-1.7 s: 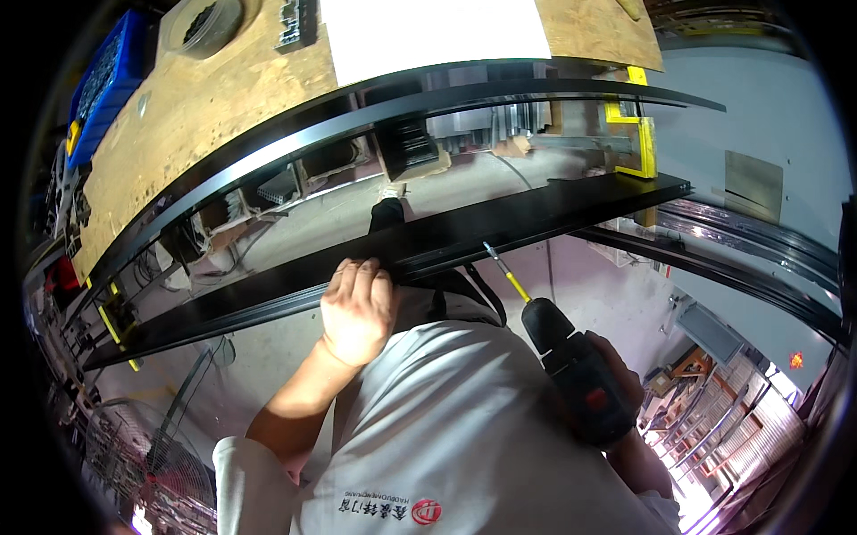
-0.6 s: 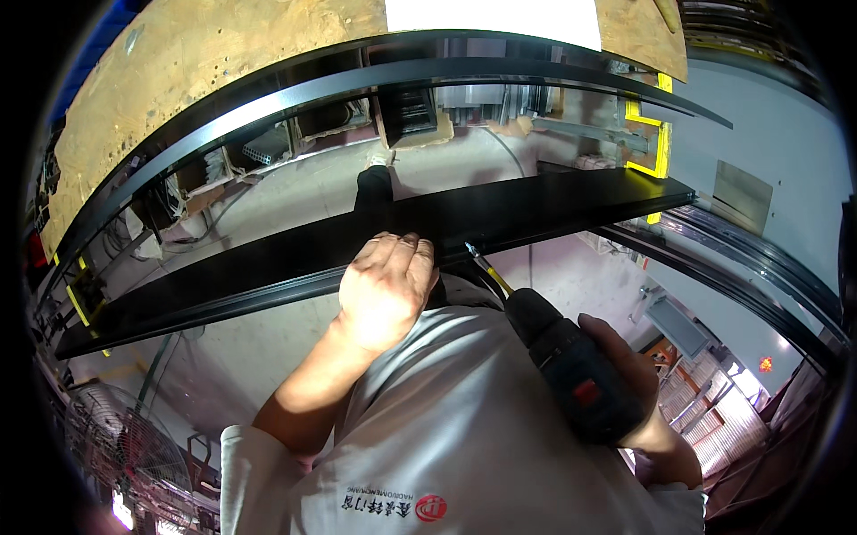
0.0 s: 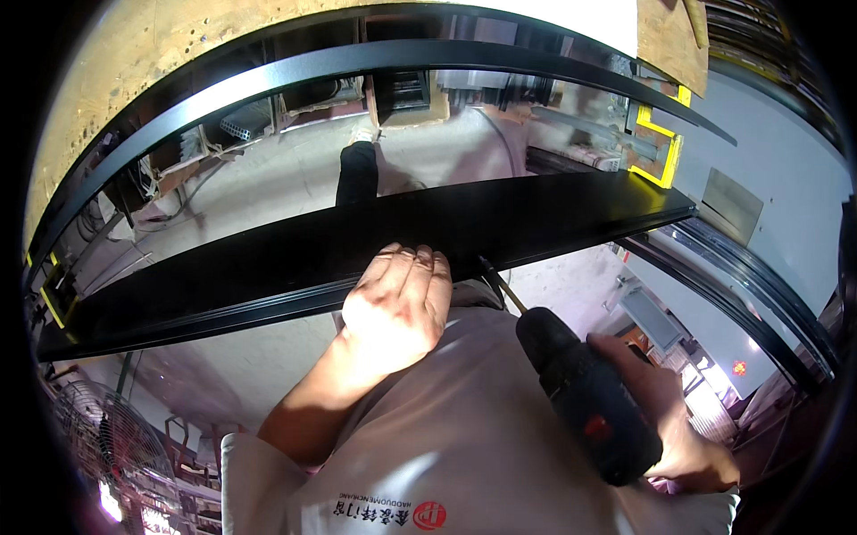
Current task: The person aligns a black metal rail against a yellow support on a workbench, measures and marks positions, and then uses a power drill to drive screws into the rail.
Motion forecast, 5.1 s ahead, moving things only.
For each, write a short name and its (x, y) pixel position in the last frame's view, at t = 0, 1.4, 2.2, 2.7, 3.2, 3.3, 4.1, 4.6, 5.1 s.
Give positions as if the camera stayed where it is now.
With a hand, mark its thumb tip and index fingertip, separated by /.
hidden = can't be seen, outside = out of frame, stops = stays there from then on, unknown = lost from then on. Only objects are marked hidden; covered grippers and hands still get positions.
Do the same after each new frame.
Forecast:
cordless power drill: (592, 401) (568, 420) (584, 381) (541, 329) (472, 348) (473, 343) hidden hidden hidden
long black metal rail: (388, 250) (398, 271) (372, 245) (370, 163) (415, 132) (443, 138) (309, 186) (230, 248) (230, 248)
left hand: (434, 281)/(436, 258) (427, 287)/(430, 270) (441, 285)/(439, 253) (312, 244)/(295, 242) (459, 192)/(436, 178) (511, 182)/(491, 164) (536, 211)/(529, 196) unknown
right hand: (576, 420)/(592, 342) (574, 417)/(584, 371) (591, 414)/(586, 309) (535, 345)/(543, 317) (466, 363)/(469, 348) (465, 358)/(470, 342) (468, 340)/(470, 326) (399, 213)/(400, 186) (353, 168)/(349, 140)

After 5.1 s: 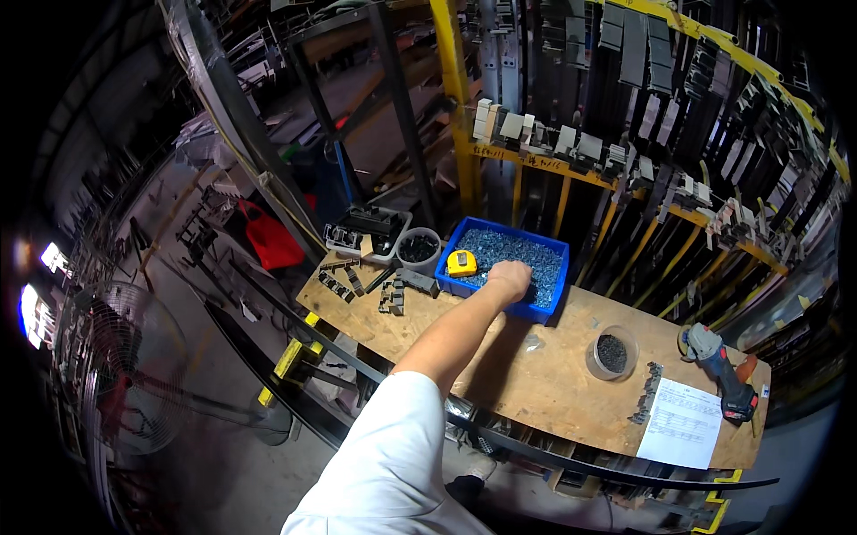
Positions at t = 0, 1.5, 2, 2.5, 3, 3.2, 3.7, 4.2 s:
small silver screw: hidden hidden (523, 524) outside outside (485, 534) (464, 534) (471, 525)
left hand: (518, 279)/(519, 280) (560, 362)/(565, 366) outside outside outside outside outside outside
right hand: (556, 505)/(560, 492) outside outside outside outside outside outside outside

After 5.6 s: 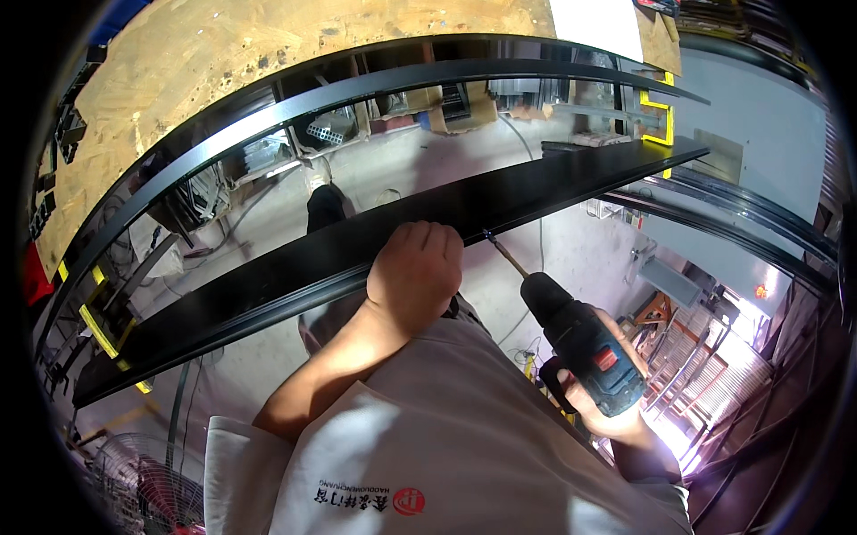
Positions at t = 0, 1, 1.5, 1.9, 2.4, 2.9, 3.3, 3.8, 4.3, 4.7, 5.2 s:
cordless power drill: (587, 348) (584, 363) (583, 362) (573, 352) (565, 334) (582, 316) (516, 306) (486, 329) (455, 351) (447, 340) (447, 479)
long black metal rail: (395, 241) (410, 238) (416, 241) (417, 242) (414, 245) (381, 239) (506, 196) stops
left hand: (451, 257)/(446, 246) (447, 263)/(442, 247) (444, 264)/(438, 250) (438, 266)/(435, 252) (446, 267)/(442, 249) (450, 263)/(437, 225) unknown
right hand: (563, 374)/(586, 310) (582, 348)/(578, 326) (592, 361)/(576, 292) (587, 345)/(572, 295) (577, 338)/(564, 266) (581, 336)/(576, 289) (508, 322)/(504, 300) (488, 340)/(491, 328) (446, 362)/(448, 356) (434, 359)/(450, 331) (426, 486)/(460, 477)

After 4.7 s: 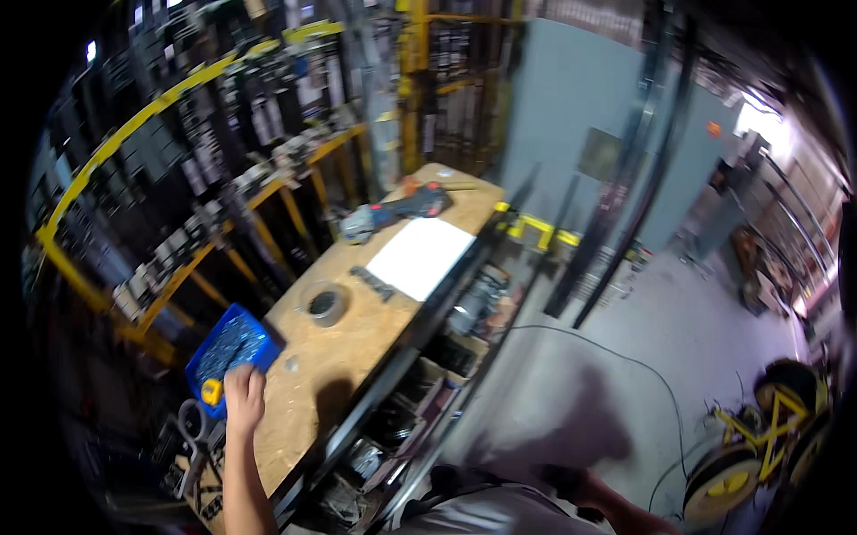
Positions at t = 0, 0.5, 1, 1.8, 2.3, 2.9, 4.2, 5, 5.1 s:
cordless power drill: (556, 479) outside outside outside outside outside outside outside outside
long black metal rail: (469, 399) (469, 399) (469, 399) (469, 399) (469, 399) (469, 399) (431, 501) (451, 514) (449, 516)
left hand: (265, 375)/(262, 385) outside outside outside outside outside outside outside outside
right hand: (557, 496)/(554, 472) outside/(522, 523) outside outside outside outside outside outside outside

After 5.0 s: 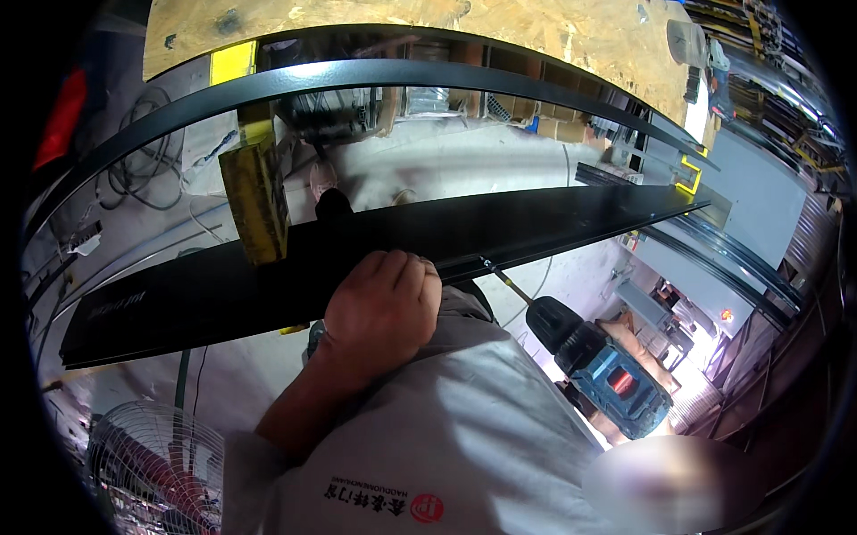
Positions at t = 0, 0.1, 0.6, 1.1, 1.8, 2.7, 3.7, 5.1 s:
cordless power drill: (603, 372) (603, 372) (586, 408) (573, 401) (567, 400) (668, 268) (684, 250) (643, 317)
long black metal rail: (475, 234) (475, 234) (476, 247) (469, 250) (475, 247) (496, 230) (565, 207) (663, 224)
left hand: (419, 294)/(420, 272) (419, 284)/(419, 276) (417, 276)/(411, 278) (413, 285)/(407, 278) (412, 295)/(404, 279) (412, 259)/(401, 258) (570, 222)/(564, 220) outside
right hand: (585, 397)/(601, 325) (585, 399)/(599, 325) (582, 391)/(575, 383) (574, 415)/(574, 336) (570, 409)/(561, 319) (650, 290)/(656, 269) (674, 260)/(681, 234) (628, 342)/(652, 306)

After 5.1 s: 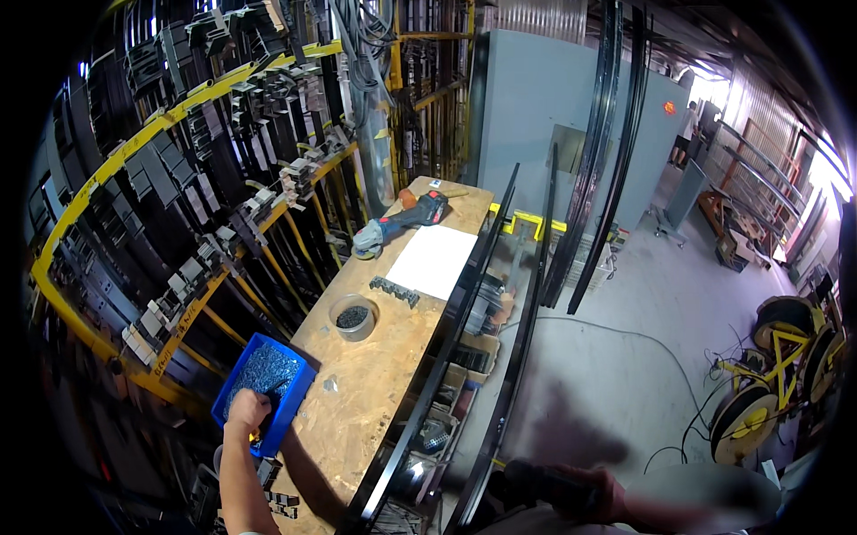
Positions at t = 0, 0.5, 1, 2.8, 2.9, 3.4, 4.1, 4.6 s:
cordless power drill: (549, 488) (544, 504) outside outside outside outside outside outside
long black metal rail: (516, 368) (516, 368) (516, 368) (470, 513) (471, 513) (481, 512) (489, 516) (490, 521)
small silver screw: hidden (390, 485) outside outside outside outside outside outside
left hand: (268, 409)/(267, 405) (363, 459)/(366, 464) outside outside outside outside outside outside
right hand: (559, 513)/(550, 470) (557, 521)/(537, 483) outside/(576, 534) outside outside outside outside outside

